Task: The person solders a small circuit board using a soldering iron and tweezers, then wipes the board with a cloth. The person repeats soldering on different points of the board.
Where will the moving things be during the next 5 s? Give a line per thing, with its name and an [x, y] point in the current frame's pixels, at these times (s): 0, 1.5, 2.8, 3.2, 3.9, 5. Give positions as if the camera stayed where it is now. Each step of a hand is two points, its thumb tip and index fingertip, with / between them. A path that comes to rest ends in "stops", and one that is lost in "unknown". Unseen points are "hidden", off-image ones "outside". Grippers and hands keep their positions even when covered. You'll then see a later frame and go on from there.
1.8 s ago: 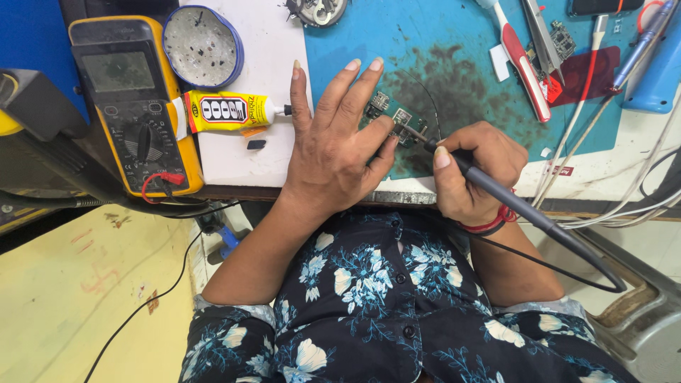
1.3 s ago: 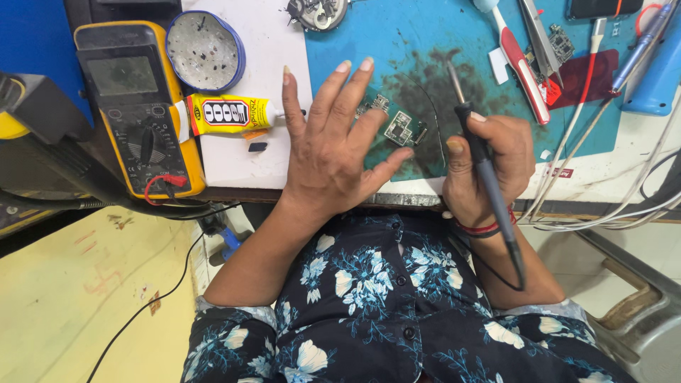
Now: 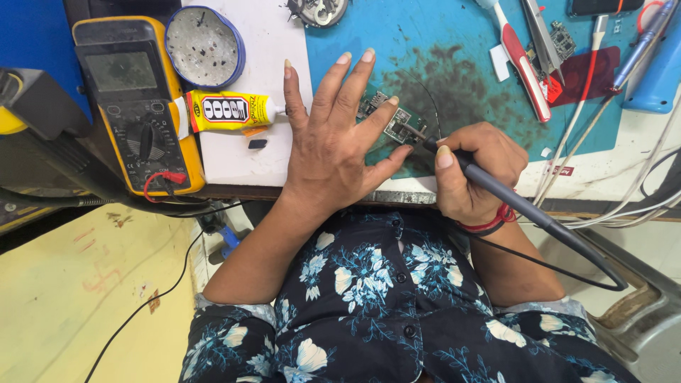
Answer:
grey soldering iron: [495, 187] [542, 82] [467, 149] [466, 151] [466, 150] [473, 144]
metal tweezers: [543, 37] [531, 10] [177, 77] [181, 72] [167, 80] [227, 122]
small green circuit board: [390, 116] [381, 102] stops
left hand: [405, 152]/[391, 107] [323, 137]/[311, 136] [211, 54]/[197, 44] [219, 46]/[207, 40] [208, 49]/[197, 43] [282, 94]/[273, 89]
right hand: [440, 148]/[450, 148] [547, 57]/[560, 36] [438, 115]/[454, 114] [436, 116]/[452, 113] [439, 117]/[449, 111] [450, 119]/[477, 100]

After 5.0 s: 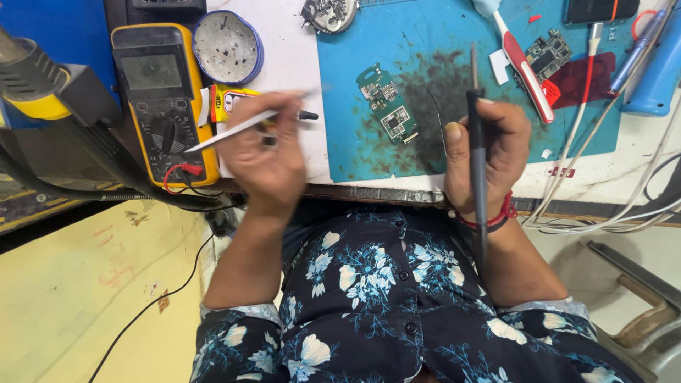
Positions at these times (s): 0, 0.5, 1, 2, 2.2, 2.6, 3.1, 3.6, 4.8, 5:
grey soldering iron: [478, 152] [498, 191] [494, 192] [490, 188] [491, 187] [491, 188] [489, 193] [490, 191] [481, 182] [487, 187]
metal tweezers: [245, 126] [333, 141] [343, 145] [353, 148] [344, 147] stops
left hand: [296, 102]/[288, 97] [372, 137]/[367, 130] [381, 141]/[376, 133] [386, 139]/[381, 132] [381, 139]/[376, 131] stops
right hand: [455, 128]/[482, 110] [451, 157]/[457, 158] [444, 156]/[451, 161] [440, 149]/[447, 154] [443, 149]/[448, 154] [440, 150]/[447, 155] [440, 150]/[447, 155] [439, 150]/[447, 153] [440, 150]/[455, 143] [433, 156]/[448, 144]

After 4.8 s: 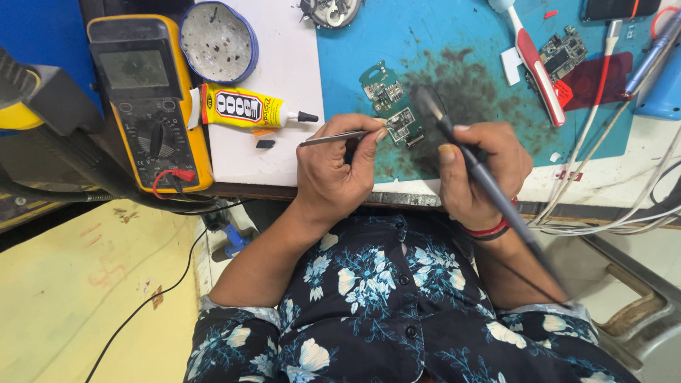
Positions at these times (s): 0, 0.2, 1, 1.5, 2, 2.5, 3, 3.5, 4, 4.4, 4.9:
right hand: [442, 145]/[458, 137] [435, 151]/[450, 138] [441, 150]/[448, 151] stops

